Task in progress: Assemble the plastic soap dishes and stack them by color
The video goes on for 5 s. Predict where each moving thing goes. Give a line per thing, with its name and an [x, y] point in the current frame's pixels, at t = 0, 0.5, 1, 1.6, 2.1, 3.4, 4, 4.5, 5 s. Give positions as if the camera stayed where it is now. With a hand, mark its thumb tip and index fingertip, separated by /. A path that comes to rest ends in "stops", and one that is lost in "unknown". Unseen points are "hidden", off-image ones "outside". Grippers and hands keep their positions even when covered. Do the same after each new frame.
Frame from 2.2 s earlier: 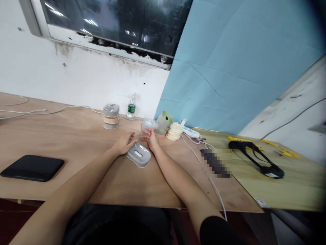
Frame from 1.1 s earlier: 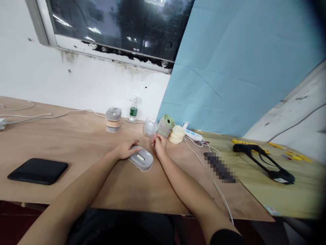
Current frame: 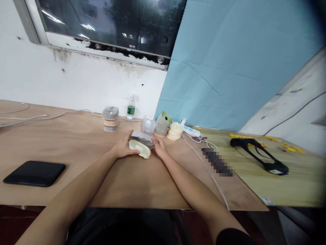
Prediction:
gray soap dish shell: [142, 138] [152, 134] [155, 140] [159, 141] stops
cream soap dish tray: [140, 148] [140, 147] [140, 148] [140, 148] [141, 146] [177, 126] stops
clear soap dish lid: [111, 111] [111, 111] [111, 111] [111, 111] [111, 111] [111, 111] [111, 111] [114, 110] [136, 141]
gray soap dish shell: [111, 115] [111, 115] [111, 115] [111, 115] [111, 115] [111, 115] [111, 115] [114, 114] [136, 144]
left hand: [138, 152]/[133, 130] [139, 151]/[134, 131] [138, 149]/[137, 141] [138, 148]/[137, 142] [133, 140]/[135, 138] [137, 144]/[137, 140] [128, 123]/[125, 116] [119, 116]/[112, 108] [135, 152]/[136, 139]
right hand: [152, 138]/[149, 140] [165, 132]/[156, 135] [169, 130]/[164, 137] [169, 135]/[169, 138] [146, 148]/[145, 145] [180, 131]/[176, 136] [182, 131]/[177, 136] [182, 131]/[180, 136] unknown

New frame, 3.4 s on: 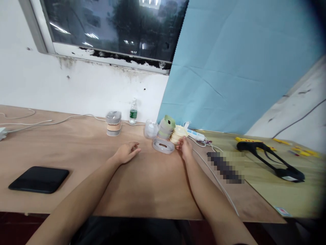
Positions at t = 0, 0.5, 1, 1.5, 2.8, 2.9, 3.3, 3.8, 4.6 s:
clear soap dish lid: [113, 115] [113, 115] [116, 115] [138, 146] [152, 125] stops
gray soap dish shell: [113, 119] [113, 119] [117, 119] [138, 150] [140, 150] [140, 150] [139, 152] [140, 151] [164, 142]
left hand: [140, 149]/[139, 145] [131, 128]/[127, 121] [121, 121]/[115, 113] [138, 158]/[138, 144] [137, 159]/[136, 140] [137, 159]/[136, 140] [136, 158]/[137, 143] [135, 153]/[135, 143] [140, 166]/[140, 151]

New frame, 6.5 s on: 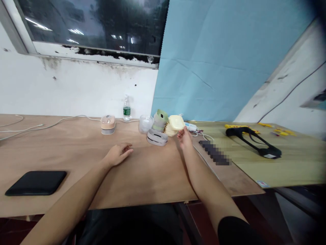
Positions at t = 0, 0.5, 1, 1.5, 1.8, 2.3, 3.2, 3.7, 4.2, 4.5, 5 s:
clear soap dish lid: [107, 120] [107, 120] [109, 120] [108, 120] [130, 140] [137, 151] [143, 131] [144, 117] [144, 121] stops
peach soap dish shell: [107, 124] [107, 124] [109, 124] [108, 124] [131, 144] [137, 154] [139, 154] [140, 154] [138, 154] [138, 155] [136, 152]
cream soap dish tray: hidden hidden hidden hidden hidden hidden [139, 161] [139, 161] [139, 161] [139, 161] [137, 154]
left hand: [132, 150]/[132, 146] [132, 150]/[132, 147] [120, 135]/[115, 128] [115, 126]/[105, 119] [128, 151]/[127, 138] [132, 161]/[130, 145] [136, 150]/[135, 142] [139, 153]/[139, 145] [136, 152]/[137, 145] [136, 154]/[136, 145] [135, 162]/[134, 142]
right hand: [185, 126]/[182, 129] [178, 127]/[177, 131] [178, 129]/[176, 132] [179, 129]/[177, 133] [168, 131]/[167, 133] [143, 160]/[140, 145] [143, 149]/[149, 128] [146, 125]/[143, 123] [143, 124]/[146, 120] [145, 124]/[148, 116] [139, 165]/[136, 147]

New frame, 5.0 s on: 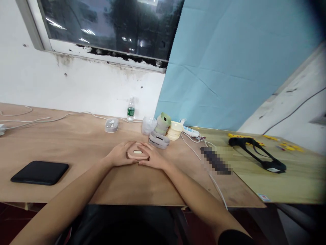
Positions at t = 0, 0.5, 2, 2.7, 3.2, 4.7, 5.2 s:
peach soap dish shell: [138, 152] [142, 147] [159, 135] [159, 136] [159, 135] stops
cream soap dish tray: [138, 154] [140, 157] [142, 163] [142, 163] [142, 163] [189, 126] [180, 127]
left hand: [136, 162]/[137, 142] [136, 160]/[135, 138] [135, 151]/[135, 146] stops
right hand: [139, 165]/[138, 147] [148, 147]/[145, 148] [164, 138]/[162, 138] [161, 142]/[161, 137] [162, 142]/[162, 139] [191, 132]/[193, 132] [184, 131]/[182, 134]

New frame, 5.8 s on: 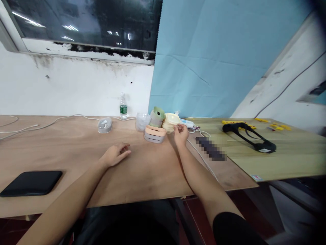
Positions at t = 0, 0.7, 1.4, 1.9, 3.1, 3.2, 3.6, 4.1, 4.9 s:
clear soap dish lid: [104, 124] [104, 124] [105, 123] [134, 142] [127, 140] [128, 142] [142, 118] stops
gray soap dish shell: [104, 127] [104, 127] [106, 127] [134, 146] [133, 150] [133, 150] [133, 148] [134, 148] [132, 142]
left hand: [130, 152]/[130, 146] [129, 152]/[130, 146] [115, 132]/[108, 124] [133, 149]/[131, 135] [117, 133]/[118, 135] [118, 134]/[120, 136] [123, 140]/[123, 134] [130, 153]/[129, 139] [129, 151]/[124, 133]
right hand: [175, 126]/[177, 125] [171, 128]/[175, 122] [170, 128]/[171, 125] [144, 146]/[142, 139] [142, 146]/[138, 138] [141, 147]/[137, 140] [144, 125]/[145, 124] [145, 121]/[145, 119] [139, 150]/[139, 143]

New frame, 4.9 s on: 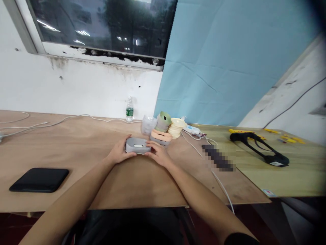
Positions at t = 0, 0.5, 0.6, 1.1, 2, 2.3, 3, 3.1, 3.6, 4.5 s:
gray soap dish shell: [138, 146] [156, 130] [162, 126] [169, 132] [162, 132] stops
cream soap dish tray: [138, 147] [138, 148] [138, 149] [138, 151] [138, 151] [138, 147] [134, 144] [136, 143] [182, 123] [176, 122]
left hand: [135, 154]/[131, 135] [135, 153]/[132, 136] [135, 154]/[133, 138] [136, 154]/[134, 139] [135, 154]/[134, 140] [132, 145]/[133, 141] [127, 137]/[129, 142] [125, 136]/[129, 140] [132, 147]/[132, 145] [132, 147]/[131, 145]
right hand: [145, 154]/[145, 146] [156, 142]/[161, 136] [164, 136]/[168, 132] [184, 129]/[177, 132] [175, 131]/[173, 136] [175, 133]/[176, 131] [148, 153]/[142, 148] [148, 152]/[144, 149] [182, 132]/[182, 130] [176, 133]/[177, 130]

